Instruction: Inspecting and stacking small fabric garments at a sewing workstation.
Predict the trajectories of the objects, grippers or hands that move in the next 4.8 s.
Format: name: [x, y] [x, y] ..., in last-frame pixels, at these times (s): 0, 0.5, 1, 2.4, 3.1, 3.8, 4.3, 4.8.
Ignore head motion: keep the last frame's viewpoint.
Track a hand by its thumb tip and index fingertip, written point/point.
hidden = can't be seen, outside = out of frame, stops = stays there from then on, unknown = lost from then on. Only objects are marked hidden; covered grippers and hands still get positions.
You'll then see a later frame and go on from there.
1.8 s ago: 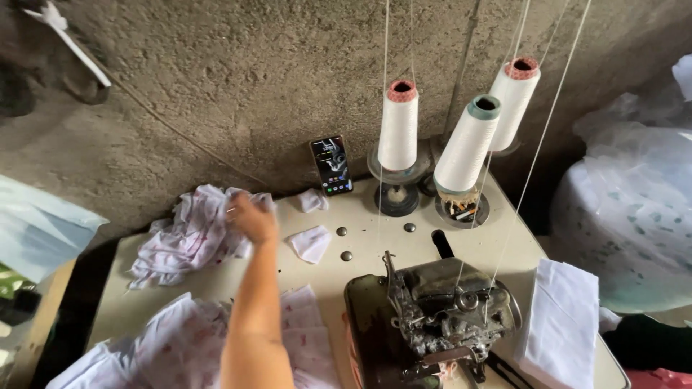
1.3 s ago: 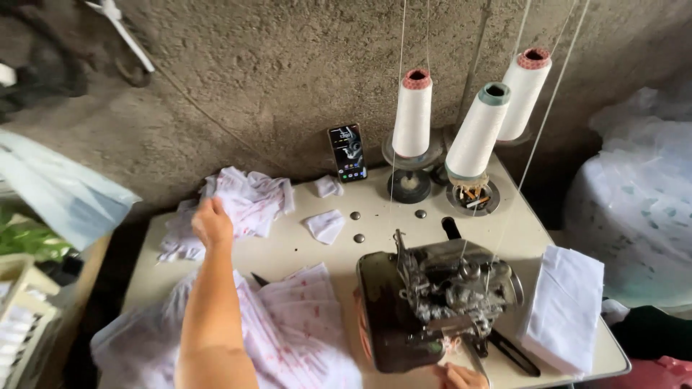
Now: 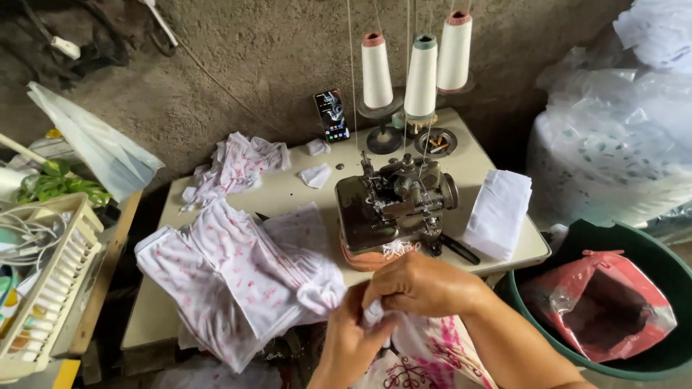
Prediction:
small white pants with pink print: [398, 324] [372, 313] [373, 319] [385, 326] [357, 296] [352, 279] [354, 278] [365, 278]
left hand: [400, 316]/[384, 287] [355, 266]/[365, 268] [326, 283]/[329, 279] [395, 264]/[373, 258] [350, 252]/[354, 242] [302, 250]/[300, 238] [305, 256]/[292, 245] [353, 209]/[356, 204]
right hand: [380, 303]/[365, 309] [383, 288]/[376, 273] [405, 274]/[400, 272] [400, 247]/[405, 250] [384, 306]/[394, 293] [407, 282]/[403, 275] [405, 274]/[404, 266] [397, 310]/[388, 304]

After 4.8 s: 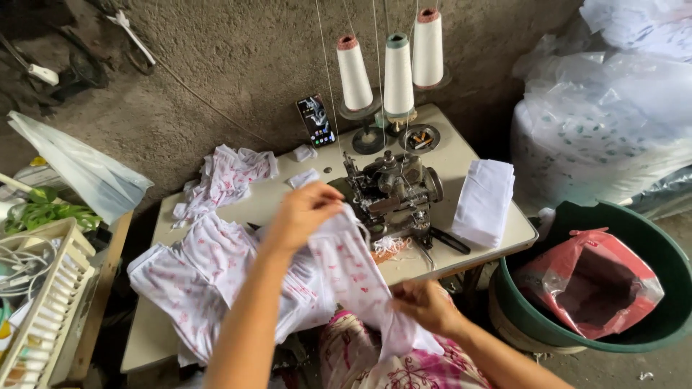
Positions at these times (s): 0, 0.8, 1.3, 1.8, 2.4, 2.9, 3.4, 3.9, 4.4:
small white pants with pink print: [359, 276] [383, 298] [384, 297] [379, 285] [372, 270] [370, 258] [370, 251] [367, 246] [351, 236]
left hand: [341, 209]/[343, 204] [369, 248]/[370, 227] [375, 246]/[374, 225] [380, 249]/[373, 229] [379, 247]/[376, 230] [381, 246]/[380, 236] [375, 253]/[369, 247] [333, 280]/[333, 284] [365, 298]/[366, 290]
right hand: [393, 305]/[385, 300] [400, 333]/[404, 336] [405, 325]/[405, 326] [396, 307]/[404, 312] [390, 278]/[389, 282] [385, 257]/[383, 265] [400, 297]/[406, 287] [470, 273]/[456, 260] [400, 256]/[398, 245]

